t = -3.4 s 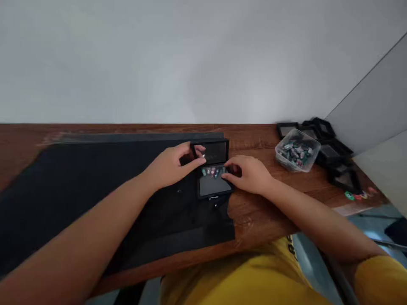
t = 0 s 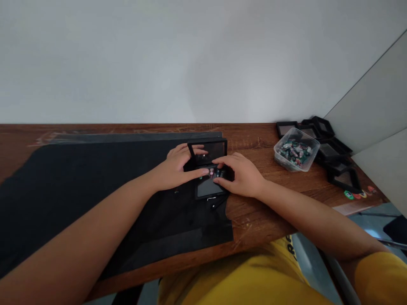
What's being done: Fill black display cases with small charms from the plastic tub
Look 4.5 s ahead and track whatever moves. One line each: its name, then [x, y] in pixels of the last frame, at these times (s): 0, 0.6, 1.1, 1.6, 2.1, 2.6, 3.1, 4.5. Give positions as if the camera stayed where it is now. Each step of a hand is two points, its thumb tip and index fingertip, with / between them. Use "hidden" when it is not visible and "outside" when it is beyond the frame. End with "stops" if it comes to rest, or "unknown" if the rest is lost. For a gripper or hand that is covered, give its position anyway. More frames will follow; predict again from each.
left hand: [207, 171]/[207, 153] [203, 177]/[205, 155] [197, 170]/[199, 152] [198, 169]/[198, 153] [201, 167]/[202, 151] [201, 167]/[202, 152] stops
right hand: [215, 179]/[211, 164] [221, 178]/[216, 165] [222, 181]/[219, 165] [220, 180]/[216, 156] [220, 177]/[217, 157] [220, 177]/[215, 158] [218, 180]/[214, 163] [217, 176]/[212, 158]

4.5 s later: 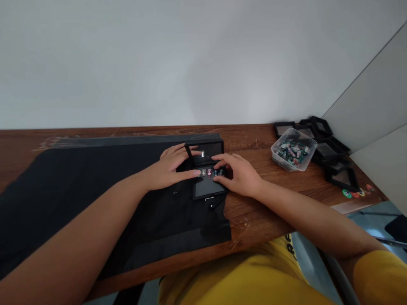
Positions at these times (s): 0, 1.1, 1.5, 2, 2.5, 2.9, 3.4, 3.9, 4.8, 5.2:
left hand: [200, 171]/[202, 154] [201, 175]/[202, 154] [201, 174]/[202, 154] [201, 174]/[202, 153] [200, 174]/[202, 152] [194, 161]/[197, 146] [200, 161]/[199, 159] [225, 175]/[219, 170] [219, 168]/[218, 165] [220, 169]/[219, 168]
right hand: [215, 177]/[210, 159] [220, 179]/[217, 163] [300, 120]/[291, 136] [283, 153]/[284, 148] [286, 146]/[285, 144] [272, 130]/[273, 125] [219, 173]/[220, 162] [217, 174]/[219, 166] [222, 172]/[219, 161] [222, 176]/[218, 164]

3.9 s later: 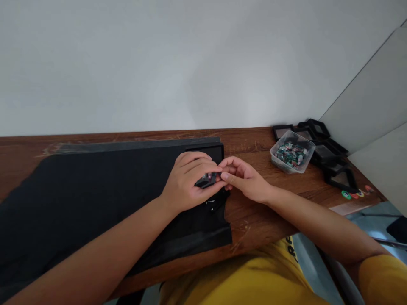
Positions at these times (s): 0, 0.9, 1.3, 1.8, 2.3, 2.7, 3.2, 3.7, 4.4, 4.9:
dark red nail-shaped charm: hidden hidden hidden hidden [222, 179] [221, 180] [220, 182] [209, 177] [206, 189] [207, 188]
left hand: [226, 178]/[219, 174] [219, 171]/[218, 169] [220, 172]/[220, 171] [217, 172]/[222, 175] [224, 180]/[223, 175] [223, 180]/[223, 176] [220, 181]/[223, 177] [206, 177]/[211, 177] [202, 187]/[201, 191] [204, 189]/[202, 194]
right hand: [217, 177]/[219, 169] [222, 175]/[219, 165] [222, 179]/[218, 167] [222, 179]/[217, 165] [222, 180]/[218, 166] [223, 179]/[217, 167] [223, 181]/[218, 173] [223, 177]/[221, 171] [222, 179]/[228, 173] [222, 180]/[226, 176]

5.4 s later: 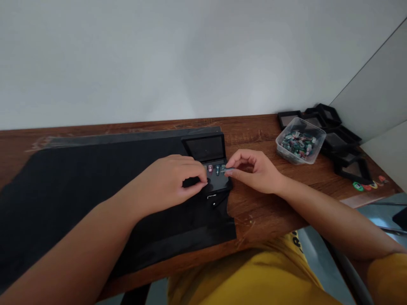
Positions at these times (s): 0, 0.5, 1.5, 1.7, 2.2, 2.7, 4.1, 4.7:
left hand: [203, 180]/[202, 186] [206, 178]/[207, 179] [202, 179]/[199, 185] [202, 180]/[201, 186] [203, 183]/[202, 183] [206, 184]/[204, 182] [200, 186]/[199, 185] [201, 185]/[203, 184]

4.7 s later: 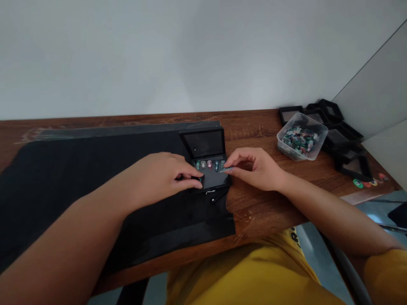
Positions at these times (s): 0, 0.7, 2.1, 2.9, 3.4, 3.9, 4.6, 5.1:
slim translucent gray piece: [225, 170] [225, 173] [225, 175] [225, 176] [225, 180] [225, 182] [224, 185] [224, 186]
left hand: [200, 180]/[202, 180] [197, 181]/[204, 181] [198, 181]/[203, 182] [197, 180]/[199, 177] [195, 181]/[191, 181] unknown
right hand: [224, 172]/[225, 170] [224, 174]/[225, 172] [225, 177]/[224, 176] [226, 177]/[227, 177] [226, 179]/[226, 180] [228, 180]/[227, 181] [227, 184]/[226, 185] [225, 185]/[226, 186]

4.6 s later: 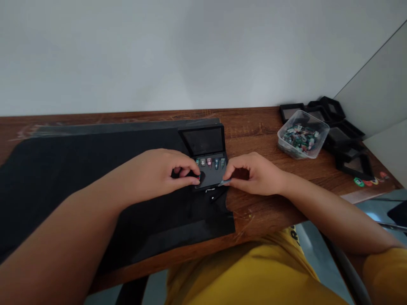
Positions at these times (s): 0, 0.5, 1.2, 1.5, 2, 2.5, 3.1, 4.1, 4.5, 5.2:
blue patterned nail-shaped charm: hidden hidden hidden [220, 180] [218, 181] [218, 180] [216, 183] [202, 173] stops
slim translucent gray piece: [224, 183] [224, 184] [223, 184] [221, 180] [223, 181] [221, 178] [219, 181] [203, 193] stops
left hand: [195, 179]/[193, 179] [195, 178]/[193, 179] [195, 179]/[193, 177] [202, 180]/[198, 174] [218, 189]/[221, 181] [221, 186]/[218, 182] [222, 197]/[223, 178] [208, 182]/[200, 170] [206, 179]/[196, 173] [200, 194]/[202, 199]
right hand: [226, 183]/[225, 183] [225, 183]/[225, 184] [226, 184]/[224, 184] [224, 179]/[219, 180] [223, 182]/[222, 180] [222, 179]/[223, 179] [222, 183]/[221, 184] [220, 197]/[222, 176] [219, 187]/[224, 170] [217, 189]/[221, 174]

